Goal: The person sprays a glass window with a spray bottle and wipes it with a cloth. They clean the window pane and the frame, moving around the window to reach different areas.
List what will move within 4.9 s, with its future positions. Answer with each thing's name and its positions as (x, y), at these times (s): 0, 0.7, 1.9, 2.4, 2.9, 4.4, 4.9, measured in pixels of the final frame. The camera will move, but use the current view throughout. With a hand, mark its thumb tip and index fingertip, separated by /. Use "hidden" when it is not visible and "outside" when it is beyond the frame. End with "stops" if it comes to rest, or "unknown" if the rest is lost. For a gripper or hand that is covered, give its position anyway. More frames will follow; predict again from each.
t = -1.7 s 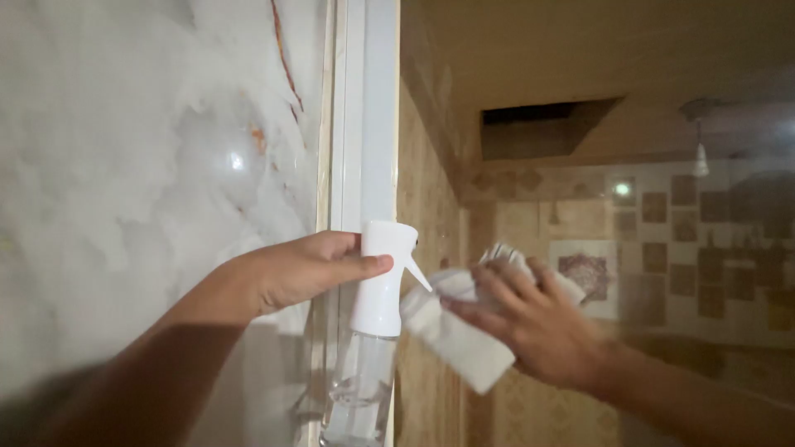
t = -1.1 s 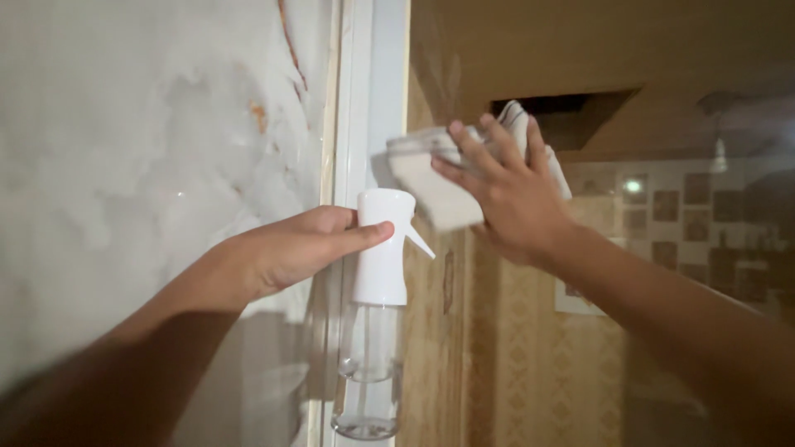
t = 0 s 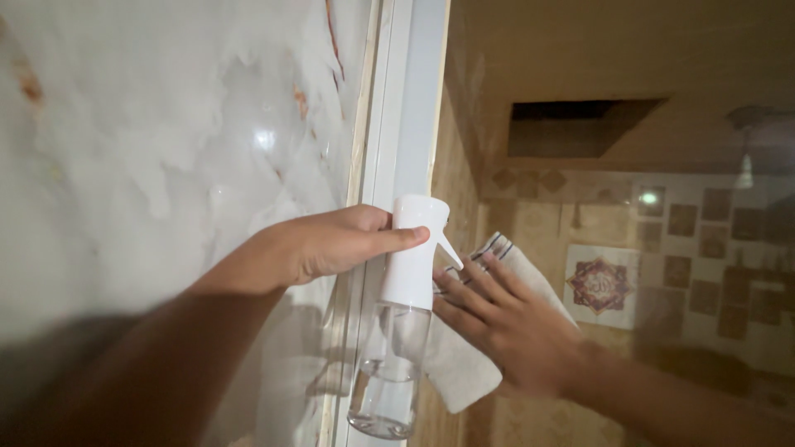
white and clear spray bottle: (402, 313) (402, 301) (393, 284) (391, 279) (399, 281) (389, 274) (369, 258)
off-white striped cloth: (494, 320) (485, 353) (695, 53) (498, 285) (512, 282) (496, 245) (519, 185)
left hand: (428, 233)/(424, 255) (427, 228)/(422, 244) (419, 211)/(407, 228) (410, 199)/(414, 223) (419, 199)/(413, 223) (419, 190)/(388, 203) (374, 181)/(362, 199)
right hand: (479, 380)/(434, 302) (487, 405)/(442, 378) (561, 193)/(554, 138) (475, 374)/(437, 290) (468, 363)/(442, 283) (447, 285)/(443, 227) (488, 150)/(482, 165)

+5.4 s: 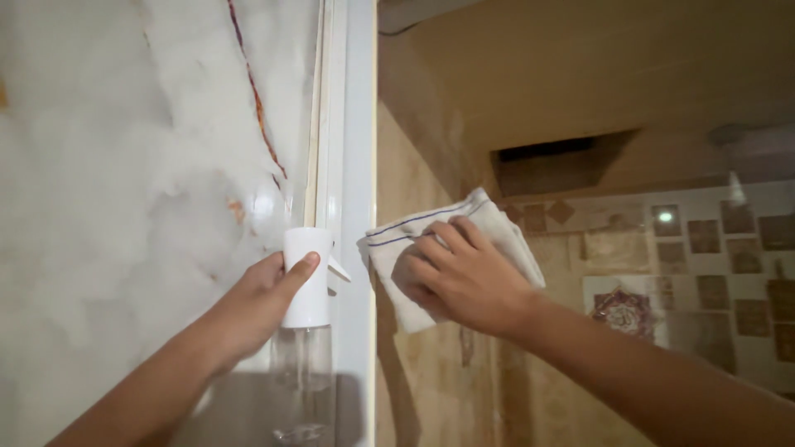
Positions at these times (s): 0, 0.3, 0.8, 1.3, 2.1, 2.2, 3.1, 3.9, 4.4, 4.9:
white and clear spray bottle: (304, 333) (282, 319) (277, 307) (308, 274) (382, 193) (382, 192) (365, 180) (440, 173) (591, 161) (679, 190)
off-white striped cloth: (447, 258) (426, 256) (412, 266) (428, 234) (478, 179) (475, 170) (552, 58) (791, 85) outside outside
left hand: (319, 259)/(316, 278) (305, 245)/(294, 264) (299, 231)/(279, 248) (331, 200)/(305, 211) (393, 129)/(375, 155) (396, 128)/(377, 155) (381, 117)/(362, 140) (450, 98)/(459, 138) (607, 75)/(619, 121) (702, 100)/(693, 145)
right hand: (410, 287)/(412, 261) (410, 325)/(389, 269) (383, 342)/(377, 299) (398, 276)/(384, 248) (461, 222)/(447, 201) (462, 207)/(447, 180) (525, 97)/(537, 72) (758, 154)/(736, 80) outside outside

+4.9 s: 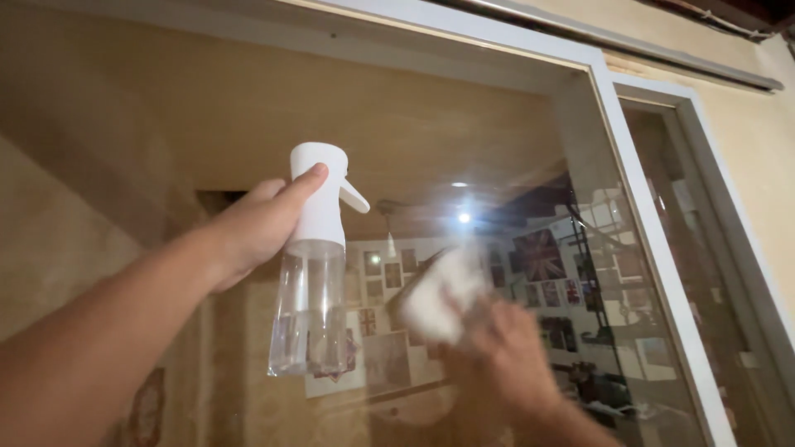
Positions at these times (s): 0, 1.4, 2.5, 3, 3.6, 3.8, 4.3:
white and clear spray bottle: (314, 255) (258, 263) (277, 284) (270, 398) outside outside outside
off-white striped cloth: (445, 296) (589, 263) (539, 302) (530, 406) outside outside outside
left hand: (325, 167)/(327, 209) (269, 175)/(299, 199) (285, 204)/(294, 237) (268, 305)/(275, 343) outside outside outside
right hand: (461, 344)/(457, 318) (560, 278)/(584, 251) (507, 347)/(531, 300) outside/(523, 413) outside outside outside

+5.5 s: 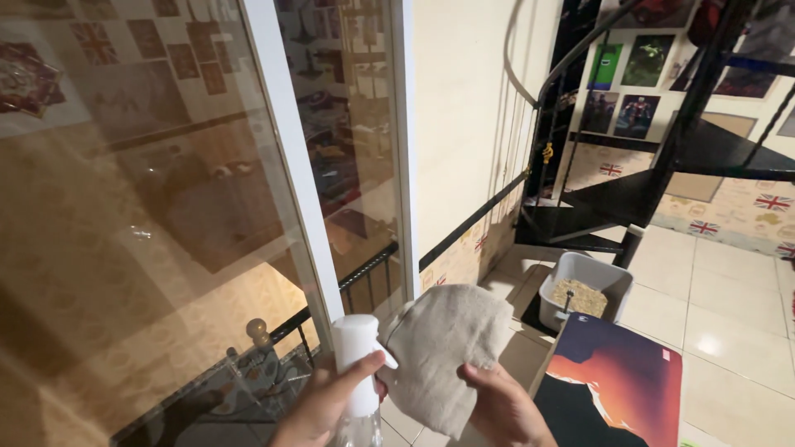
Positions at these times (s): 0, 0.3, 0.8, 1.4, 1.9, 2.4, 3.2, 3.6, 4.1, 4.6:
white and clear spray bottle: (360, 397) (366, 400) (342, 359) (355, 362) (383, 366) (372, 343) (308, 331) (295, 332) (223, 311) (159, 250)
off-white striped cloth: (447, 354) (443, 360) (432, 360) (417, 360) (434, 372) (451, 374) (455, 326) (439, 322) (451, 317) (423, 313)
left hand: (381, 358)/(380, 358) (388, 360)/(391, 354) (341, 315)/(331, 289) (365, 324)/(349, 300) (406, 352)/(399, 312) (374, 352)/(368, 323) (311, 344)/(302, 315) (307, 346)/(285, 324) (252, 305)/(240, 271) (180, 213)/(173, 216)
right hand: (464, 367)/(444, 347) (467, 350)/(453, 341) unknown

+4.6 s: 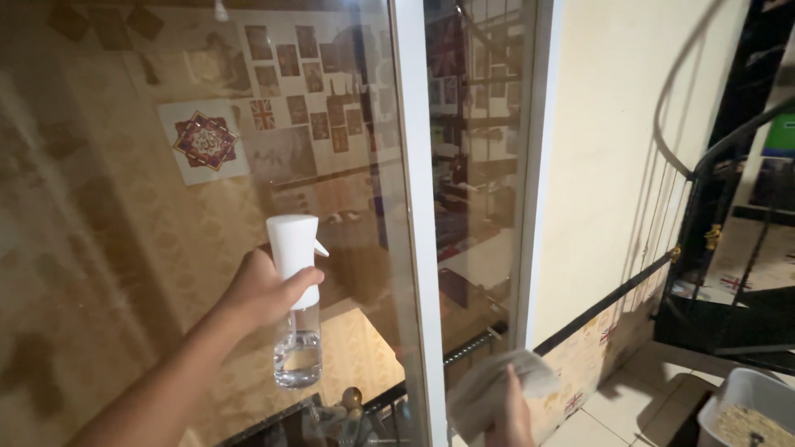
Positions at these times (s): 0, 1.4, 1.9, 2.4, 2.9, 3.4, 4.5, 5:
white and clear spray bottle: (297, 303) (265, 283) (247, 288) (249, 290) (262, 291) (259, 299) (241, 307) (217, 297)
off-white striped cloth: (499, 390) (422, 305) (395, 340) (393, 330) (390, 302) (396, 298) (401, 329) (434, 251)
left hand: (314, 276)/(308, 278) (289, 254)/(301, 244) (272, 258)/(291, 243) (273, 262)/(288, 245) (284, 262)/(296, 246) (281, 269)/(299, 253) (263, 278)/(265, 260) (235, 266)/(251, 245)
right hand: (508, 359)/(543, 364) (401, 290)/(422, 303) (377, 371)/(397, 328) (385, 318)/(370, 333) (358, 322)/(394, 283) (375, 306)/(395, 277) (384, 350)/(392, 316) (413, 271)/(443, 242)

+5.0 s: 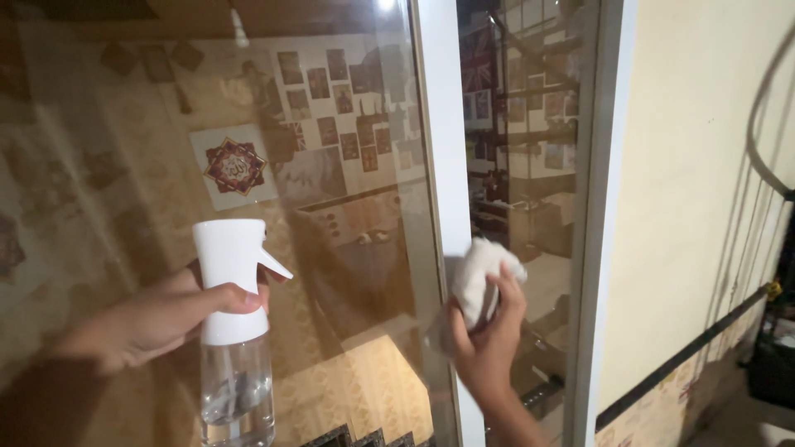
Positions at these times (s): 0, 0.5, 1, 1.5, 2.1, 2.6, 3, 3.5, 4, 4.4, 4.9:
white and clear spray bottle: (235, 338) (236, 309) (208, 311) (213, 301) (210, 301) (228, 297) (233, 298) (242, 290) (243, 285) (245, 283) (235, 285)
off-white striped cloth: (478, 286) (442, 236) (457, 246) (455, 293) (431, 198) (434, 241) (428, 132) (436, 180) (429, 152) (432, 156) (423, 179)
left hand: (255, 303)/(275, 278) (258, 276)/(266, 247) (228, 285)/(259, 265) (235, 272)/(249, 254) (231, 272)/(248, 250) (247, 268)/(258, 244) (251, 267)/(262, 254) (262, 265)/(272, 253) (263, 263)/(275, 250) (265, 261)/(279, 248) (256, 257)/(263, 241)
right hand: (455, 309)/(490, 276) (417, 246)/(457, 210) (440, 236)/(435, 241) (432, 299)/(443, 288) (423, 202)/(444, 182) (424, 239)/(461, 199) (417, 140)/(457, 94) (416, 193)/(444, 139) (415, 168)/(442, 112) (413, 173)/(442, 113) (412, 199)/(439, 144)

